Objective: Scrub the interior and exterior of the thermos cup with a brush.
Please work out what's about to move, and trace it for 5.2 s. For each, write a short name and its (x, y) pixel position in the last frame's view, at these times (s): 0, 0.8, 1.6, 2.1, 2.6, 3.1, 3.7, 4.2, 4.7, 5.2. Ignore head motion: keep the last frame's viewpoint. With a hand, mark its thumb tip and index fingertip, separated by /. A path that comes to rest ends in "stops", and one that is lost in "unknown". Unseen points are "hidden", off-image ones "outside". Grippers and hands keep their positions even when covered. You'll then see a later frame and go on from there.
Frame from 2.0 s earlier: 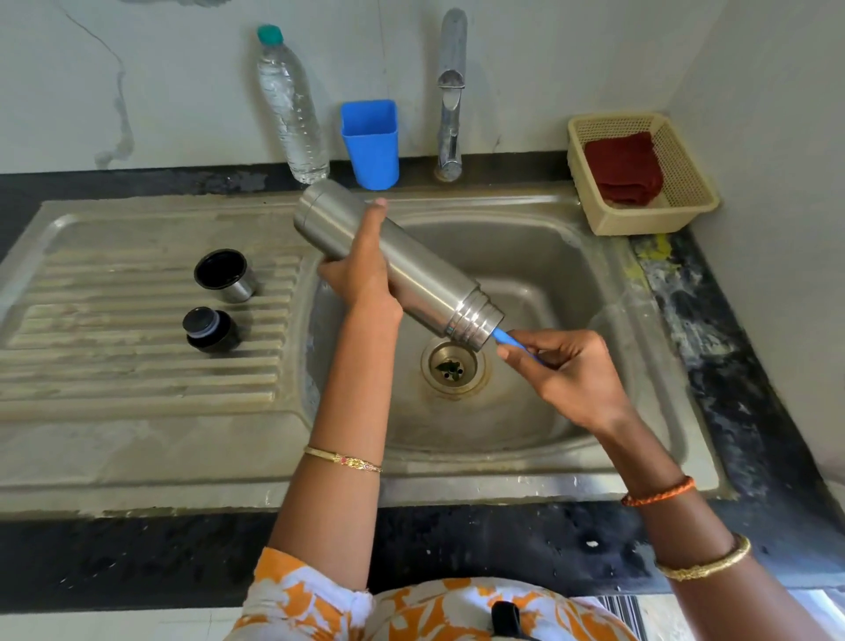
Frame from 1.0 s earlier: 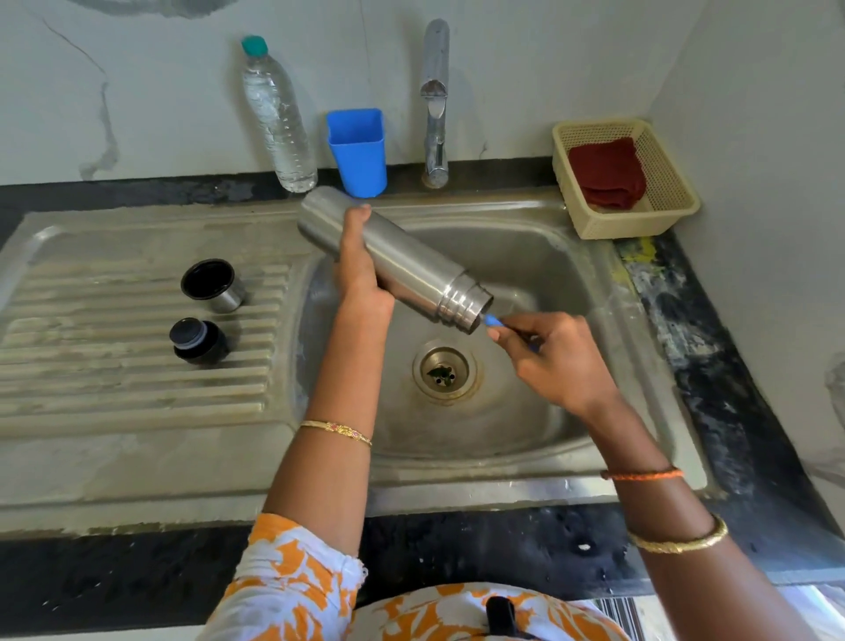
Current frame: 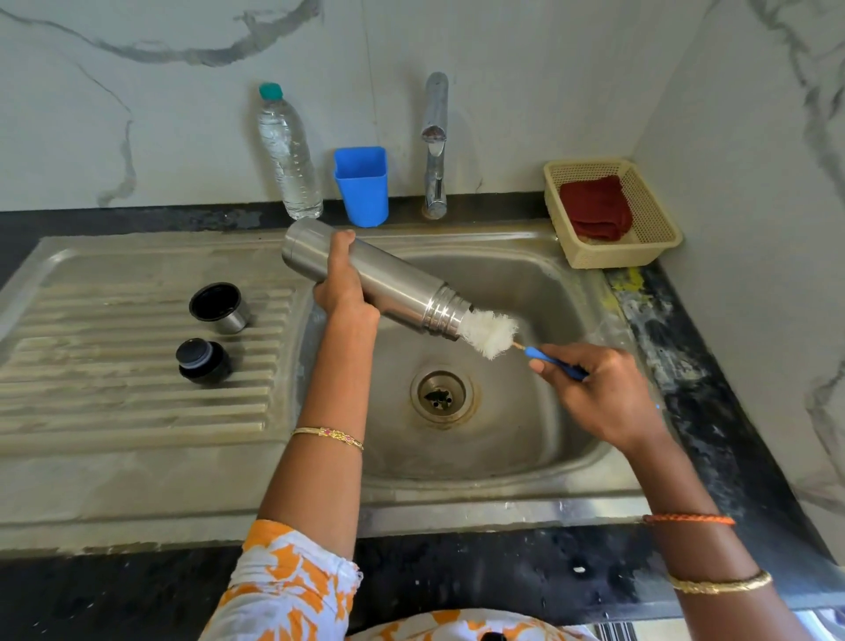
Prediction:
stainless steel thermos: (376, 279) (345, 243) (363, 247) (362, 245) (356, 255) (346, 234) (370, 249) (473, 286) (456, 313) (439, 319)
blue and white bottle brush: (487, 332) (507, 331) (487, 328) (501, 309) (469, 340) (506, 343) (527, 272) (627, 163) (528, 130) (496, 251)
left hand: (366, 232)/(352, 261) (334, 194)/(324, 227) (353, 194)/(346, 221) (350, 196)/(334, 229) (343, 208)/(347, 224) (334, 181)/(321, 211) (341, 198)/(339, 235) (427, 288)/(481, 338) (504, 298)/(473, 245) (458, 265)/(435, 242)
right hand: (533, 360)/(534, 346) (591, 374)/(586, 364) (552, 365)/(548, 362) (578, 346)/(576, 338) (515, 375)/(510, 399) (558, 379)/(557, 399) (541, 335)/(552, 361) (490, 270)/(546, 268) (485, 232)/(511, 245) (541, 312)/(526, 303)

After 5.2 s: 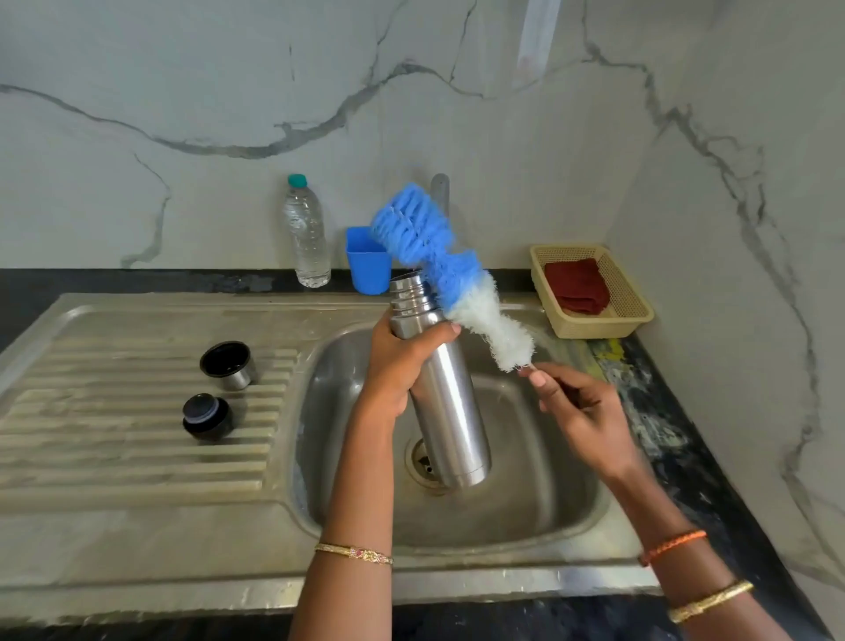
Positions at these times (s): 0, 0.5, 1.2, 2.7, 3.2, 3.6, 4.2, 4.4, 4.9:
stainless steel thermos: (440, 381) (436, 393) (426, 352) (446, 386) (430, 362) (420, 352) (426, 371) (397, 387) (409, 392)
blue and white bottle brush: (491, 321) (460, 306) (460, 307) (421, 305) (444, 320) (451, 340) (404, 356) (486, 380) (446, 403)
left hand: (458, 332)/(437, 312) (487, 349)/(459, 322) (480, 356)/(447, 325) (421, 313)/(416, 303) (428, 316)/(398, 298) (400, 316)/(381, 313) (377, 337)/(378, 344) (357, 356)/(362, 358) (346, 367)/(381, 368)
right hand: (532, 376)/(518, 367) (520, 340)/(510, 328) (519, 338)/(512, 330) (464, 353)/(450, 355) (475, 370)/(467, 361) (476, 396)/(473, 378) (433, 424)/(427, 390) (506, 429)/(501, 411) (484, 467)/(477, 430)

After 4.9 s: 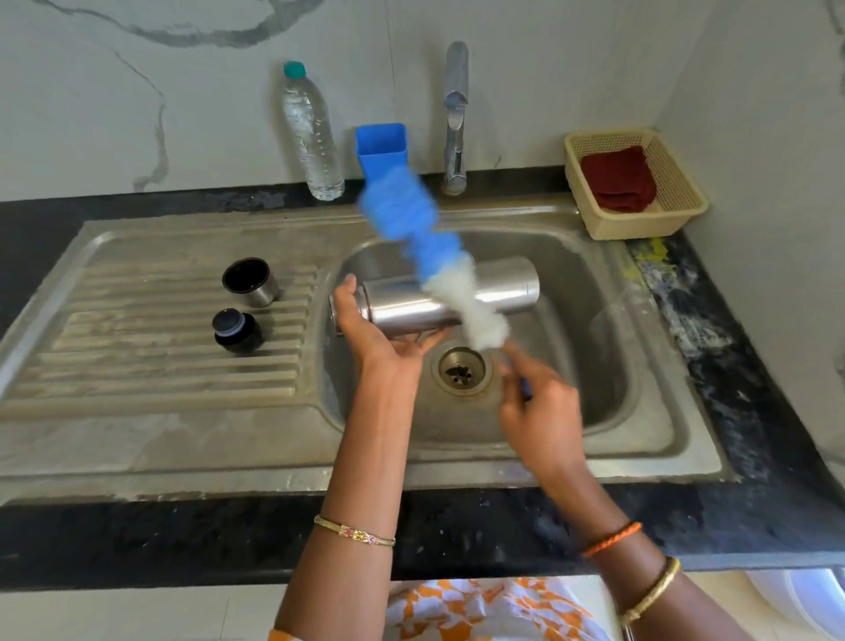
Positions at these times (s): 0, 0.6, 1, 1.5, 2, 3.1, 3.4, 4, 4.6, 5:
stainless steel thermos: (430, 297) (435, 292) (457, 286) (461, 284) (425, 297) (415, 291) (412, 292) (414, 303) (418, 301) (419, 290)
blue and white bottle brush: (469, 307) (510, 284) (414, 306) (446, 287) (425, 274) (494, 287) (520, 276) (415, 243) (434, 250) (513, 296)
left hand: (363, 272)/(400, 274) (362, 272)/(398, 279) (364, 279)/(413, 280) (381, 268)/(404, 273) (380, 258)/(388, 255) (353, 242)/(372, 226) (366, 234)/(353, 244) (403, 250)/(390, 239) (412, 253)/(369, 216) (371, 252)/(382, 217)
right hand: (508, 368)/(502, 333) (535, 361)/(533, 320) (474, 384)/(454, 331) (487, 370)/(476, 320) (466, 346)/(457, 297) (497, 301)/(476, 331) (498, 301)/(495, 321) (447, 313)/(438, 285) (469, 318)/(459, 292) (531, 309)/(499, 342)

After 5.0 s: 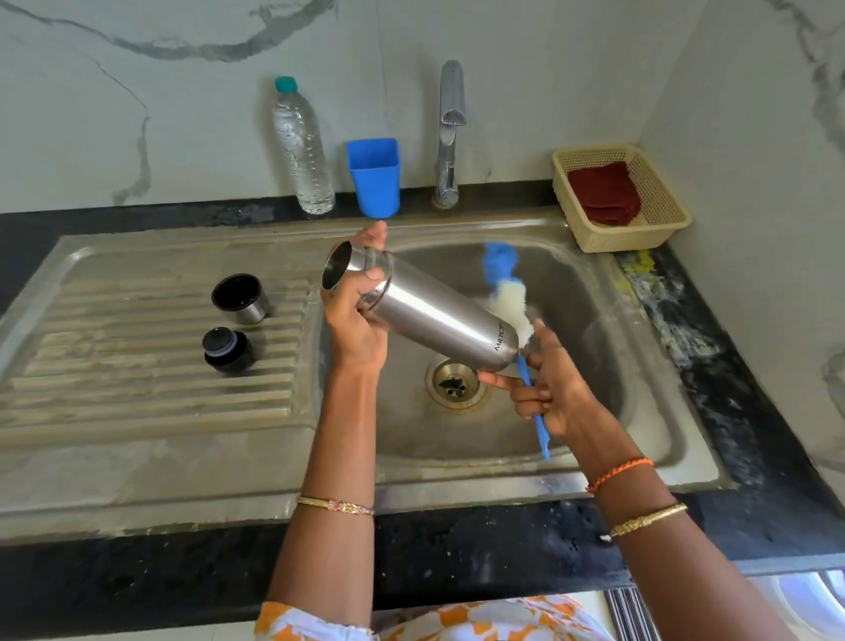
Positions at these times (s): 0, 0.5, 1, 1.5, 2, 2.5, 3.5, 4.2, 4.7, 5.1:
stainless steel thermos: (422, 308) (422, 315) (422, 328) (429, 321) (448, 318) (442, 311) (420, 308) (437, 310) (397, 303) (417, 318)
blue and white bottle brush: (511, 311) (533, 284) (429, 282) (419, 254) (497, 302) (544, 294) (460, 297) (528, 295) (490, 323) (472, 250)
left hand: (375, 271)/(385, 235) (367, 257)/(357, 268) (411, 282)/(368, 250) (426, 283)/(393, 251) (395, 292)/(395, 247) (396, 264)/(386, 266) (408, 273)/(416, 234) (372, 233)/(393, 247) (356, 263)/(403, 263) (397, 274)/(455, 301)
right hand: (530, 323)/(498, 356) (511, 314)/(506, 331) (468, 334)/(454, 335) (461, 313)/(447, 317) (532, 355)/(516, 376) (524, 315)/(512, 337) (487, 326)/(493, 355) (505, 312)/(508, 338) (530, 367)/(518, 368) (517, 287)/(506, 277)

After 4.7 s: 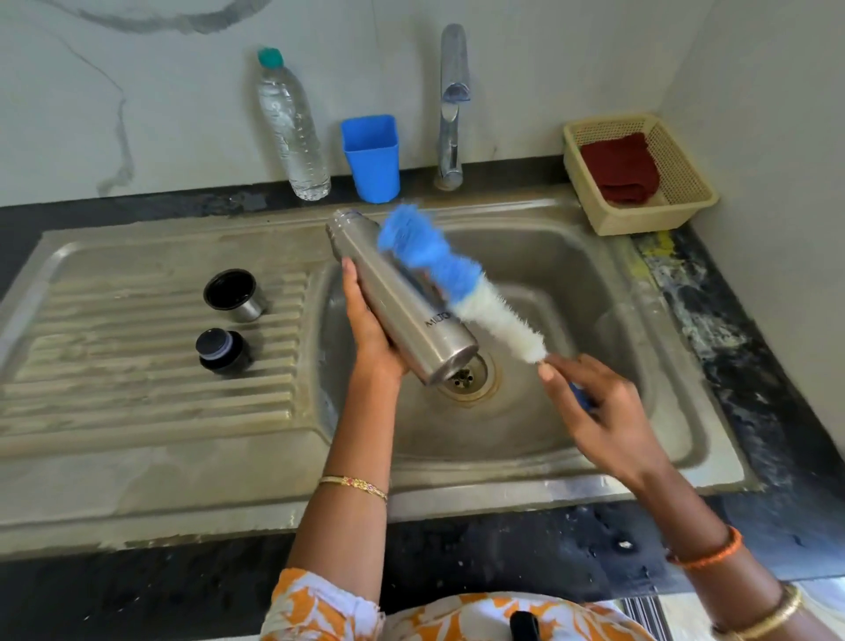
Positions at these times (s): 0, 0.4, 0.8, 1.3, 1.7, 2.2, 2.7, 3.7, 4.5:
stainless steel thermos: (400, 299) (422, 315) (415, 307) (412, 296) (412, 259) (415, 259) (440, 244) (413, 265) (373, 277)
blue and white bottle brush: (500, 320) (479, 240) (474, 230) (467, 287) (495, 282) (480, 284) (492, 314) (509, 269) (474, 274)
left hand: (354, 258)/(405, 254) (398, 269)/(461, 296) (398, 255)/(453, 294) (377, 249)/(417, 252) (380, 222)/(416, 221) (390, 235)/(424, 223) (329, 281)/(285, 317) (377, 221)/(414, 232) (421, 267)/(365, 253)
right hand: (545, 368)/(531, 368) (528, 278)/(517, 267) (526, 267)/(509, 252) (505, 347)/(491, 336) (522, 343)/(512, 322) (522, 333)/(512, 303) (543, 355)/(530, 331) (534, 322)/(522, 306) (500, 324)/(482, 328)

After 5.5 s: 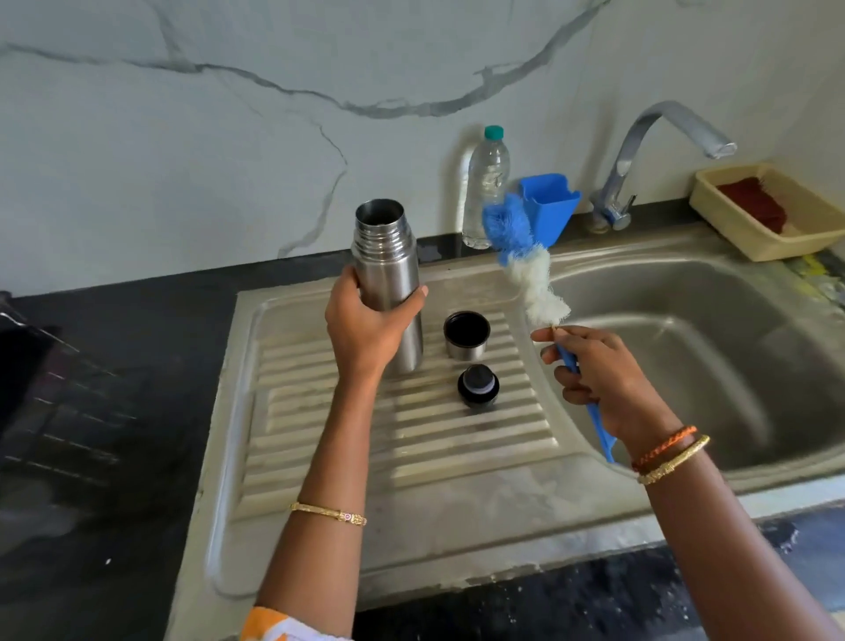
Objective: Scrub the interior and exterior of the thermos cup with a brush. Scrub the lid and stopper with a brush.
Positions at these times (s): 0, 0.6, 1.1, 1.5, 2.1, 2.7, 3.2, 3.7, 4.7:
stainless steel thermos: (389, 287) (379, 301) stops
blue and white bottle brush: (539, 287) (522, 312) (537, 316) (590, 326) (686, 327) (752, 282) (732, 269) (726, 266) (759, 226)
steel cup lid with black interior: (466, 336) (466, 336) (466, 336) (451, 336) (596, 315) (680, 294) (676, 294) (675, 294) (695, 255)
left hand: (425, 291)/(383, 272) (415, 308)/(367, 291) (444, 361)/(381, 332) (483, 331)/(488, 342) (612, 298)/(622, 291) (691, 296)/(694, 295) (697, 294)/(705, 289) (695, 293)/(708, 288) (707, 272)/(721, 253)
right hand: (558, 334)/(533, 340) (540, 354)/(515, 361) (557, 363)/(531, 369) (610, 375)/(585, 381) (745, 382)/(733, 360) (806, 333)/(787, 321) (795, 335)/(771, 292) (794, 328)/(765, 283) (765, 300)/(778, 259)

